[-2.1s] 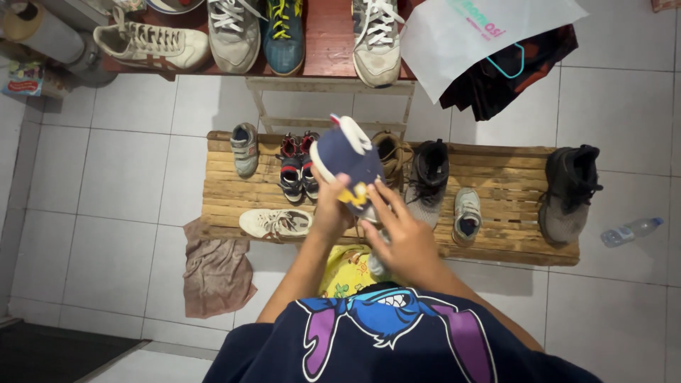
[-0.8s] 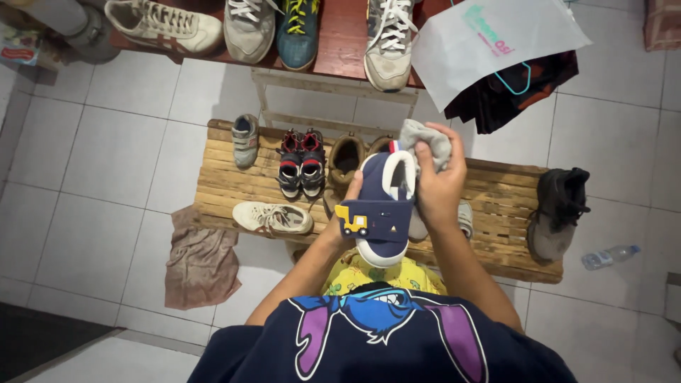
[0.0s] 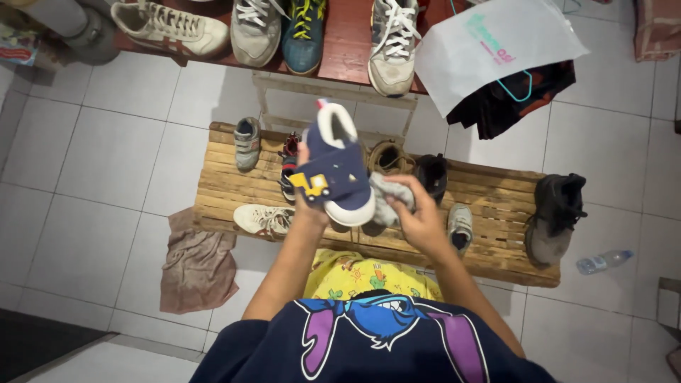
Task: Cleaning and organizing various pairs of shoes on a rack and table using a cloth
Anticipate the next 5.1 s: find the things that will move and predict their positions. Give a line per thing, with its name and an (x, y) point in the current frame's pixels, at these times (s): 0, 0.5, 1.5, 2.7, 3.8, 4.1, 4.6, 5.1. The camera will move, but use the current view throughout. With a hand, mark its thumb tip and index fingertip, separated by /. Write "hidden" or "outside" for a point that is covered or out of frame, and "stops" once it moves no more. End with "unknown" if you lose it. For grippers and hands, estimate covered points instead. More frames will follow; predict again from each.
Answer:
navy toddler shoe with yellow truck strap: (338, 167) (270, 144) (197, 126) (159, 135) (123, 102) (148, 110) (193, 116) (268, 162)
small gray cloth: (389, 198) (311, 190) (208, 119) (147, 146) (183, 160) (142, 141) (195, 158) (311, 200)
left hand: (303, 145)/(340, 135) (239, 157)/(259, 131) (212, 152)/(163, 117) (183, 171)/(164, 151) (138, 125)/(87, 106) (159, 138)/(121, 116) (160, 117)/(174, 98) (228, 132)/(267, 132)
right hand: (390, 202)/(385, 184) (330, 209)/(314, 183) (227, 140)/(205, 101) (173, 158)/(138, 144) (196, 174)/(173, 140) (158, 153)/(133, 124) (210, 167)/(191, 138) (314, 216)/(307, 181)

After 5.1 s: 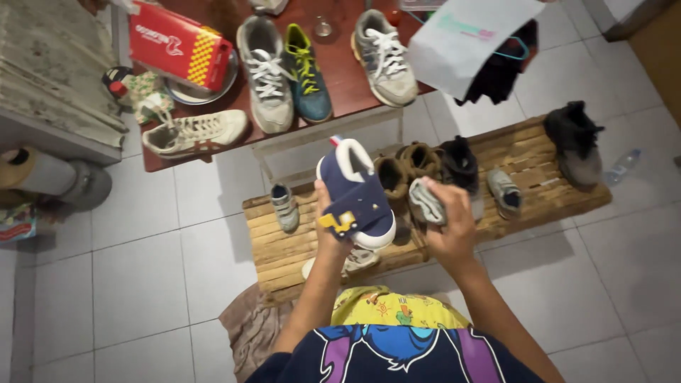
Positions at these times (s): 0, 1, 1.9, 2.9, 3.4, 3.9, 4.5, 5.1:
navy toddler shoe with yellow truck strap: (356, 196) (523, 219) (426, 154) (348, 96) (350, 112) (350, 113) (349, 104) (350, 105)
small gray cloth: (427, 202) (584, 279) (457, 122) (366, 72) (365, 85) (363, 87) (361, 79) (363, 80)
left hand: (314, 185)/(342, 172) (493, 198)/(511, 189) (397, 119)/(446, 126) (331, 90)/(356, 76) (328, 102)/(350, 87) (329, 105)/(349, 90) (329, 101)/(347, 82) (330, 100)/(348, 83)
right hand: (431, 217)/(421, 186) (593, 293)/(596, 269) (459, 120)/(458, 113) outside outside outside outside outside

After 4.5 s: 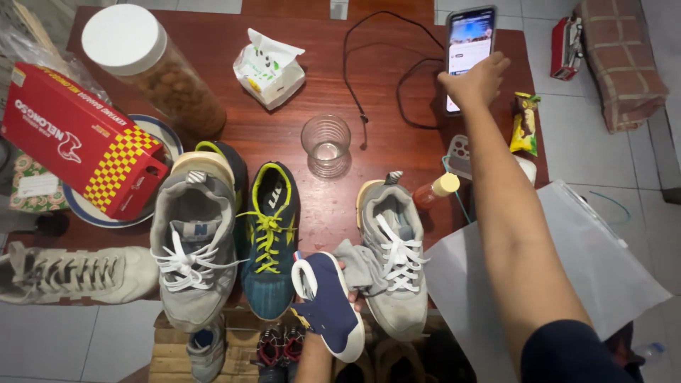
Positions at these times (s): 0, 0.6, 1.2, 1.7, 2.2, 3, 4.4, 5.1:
navy toddler shoe with yellow truck strap: (328, 304) (329, 304) (331, 305) (334, 287) outside outside outside outside
small gray cloth: (360, 266) (361, 267) (363, 268) (365, 255) (402, 375) outside outside outside
smartphone with lit screen: (469, 60) (473, 85) (472, 86) (474, 98) stops
left hand: (301, 284)/(338, 264) (304, 281)/(339, 264) (305, 274)/(346, 265) (316, 271)/(346, 255) (330, 350)/(382, 355) outside outside outside
right hand: (443, 76)/(500, 53) (450, 91)/(503, 84) (448, 94)/(510, 77) (533, 149)/(567, 113) outside outside outside outside

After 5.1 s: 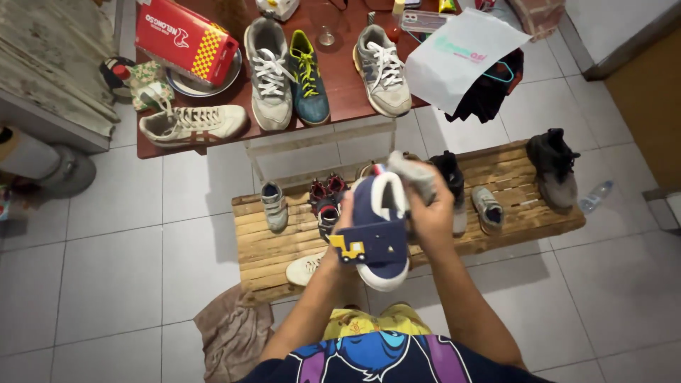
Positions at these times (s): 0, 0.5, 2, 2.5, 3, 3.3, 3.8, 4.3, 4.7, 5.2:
navy toddler shoe with yellow truck strap: (378, 229) (342, 226) (308, 182) (314, 177) (328, 191) (320, 190) (323, 186) (312, 177) (305, 178) (303, 182)
small gray cloth: (412, 176) (347, 148) (366, 189) (350, 211) (361, 162) (340, 215) (340, 213) (333, 198) (345, 208) (357, 207)
left hand: (345, 192)/(392, 196) (296, 193)/(328, 177) (279, 184)/(278, 172) (307, 180)/(294, 176) (323, 187)/(300, 177) (313, 191)/(297, 183) (319, 185)/(301, 176) (318, 184)/(295, 184) (301, 179)/(279, 184) (273, 184)/(274, 184)
right hand: (405, 184)/(408, 166) (336, 156)/(334, 140) (364, 214)/(356, 184) (365, 226)/(350, 194) (369, 173)/(361, 143) (370, 215)/(337, 204) (349, 224)/(337, 217) (339, 215)/(333, 186) (363, 230)/(348, 206) (368, 221)/(356, 204)

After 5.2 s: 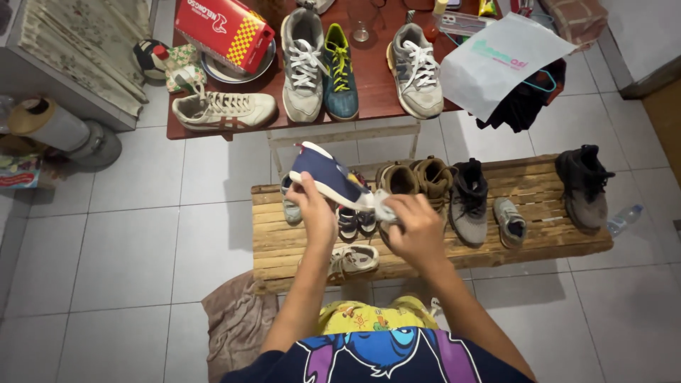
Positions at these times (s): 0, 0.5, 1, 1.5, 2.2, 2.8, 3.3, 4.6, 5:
navy toddler shoe with yellow truck strap: (330, 178) (342, 198) (339, 185) (357, 210) (390, 218) (391, 217) (366, 194) (390, 212) (408, 211)
small gray cloth: (384, 207) (391, 215) (380, 227) (397, 212) (407, 197) (405, 186) (426, 224) (448, 242) (463, 248)
left hand: (301, 177)/(301, 177) (302, 177)/(333, 167) (297, 163)/(329, 154) (323, 173)/(351, 172) (394, 190)/(396, 184) (383, 191)/(382, 184) (332, 175)/(345, 167) (336, 192)/(366, 179) (367, 205)/(361, 175)
right hand: (394, 223)/(384, 205) (392, 228)/(382, 216) (402, 243)/(383, 227) (393, 221)/(388, 203) (388, 212)/(405, 207) (412, 164)/(410, 182) (414, 217)/(420, 205) (470, 197)/(449, 204) (488, 200)/(467, 205)

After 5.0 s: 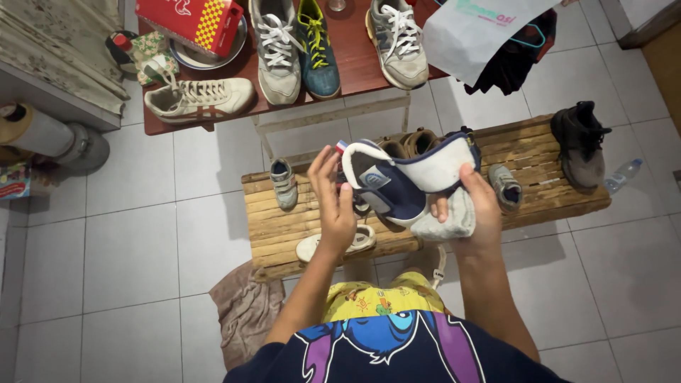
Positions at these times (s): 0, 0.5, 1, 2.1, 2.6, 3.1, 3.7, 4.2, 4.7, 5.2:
navy toddler shoe with yellow truck strap: (388, 185) (398, 171) (396, 166) (390, 161) (386, 179) (392, 164) (388, 190) (391, 183) (388, 170) (402, 199)
small gray cloth: (447, 218) (467, 218) (468, 206) (458, 202) (450, 233) (447, 213) (464, 202) (466, 203) (460, 203) (489, 230)
left hand: (346, 183)/(337, 152) (396, 184)/(354, 137) (382, 190)/(350, 139) (371, 199)/(344, 137) (367, 189)/(336, 148) (391, 186)/(359, 159) (414, 228)/(421, 235) (415, 228)/(417, 228) (406, 219)/(408, 214) (424, 253)/(436, 257)
right hand: (470, 167)/(448, 174) (479, 162)/(456, 161) (476, 153)/(454, 152) (475, 148)/(452, 146) (495, 190)/(459, 212) (499, 165)/(459, 167) (499, 155)/(460, 170) (495, 156)/(459, 163) (491, 153)/(454, 156) (520, 180)/(498, 199)

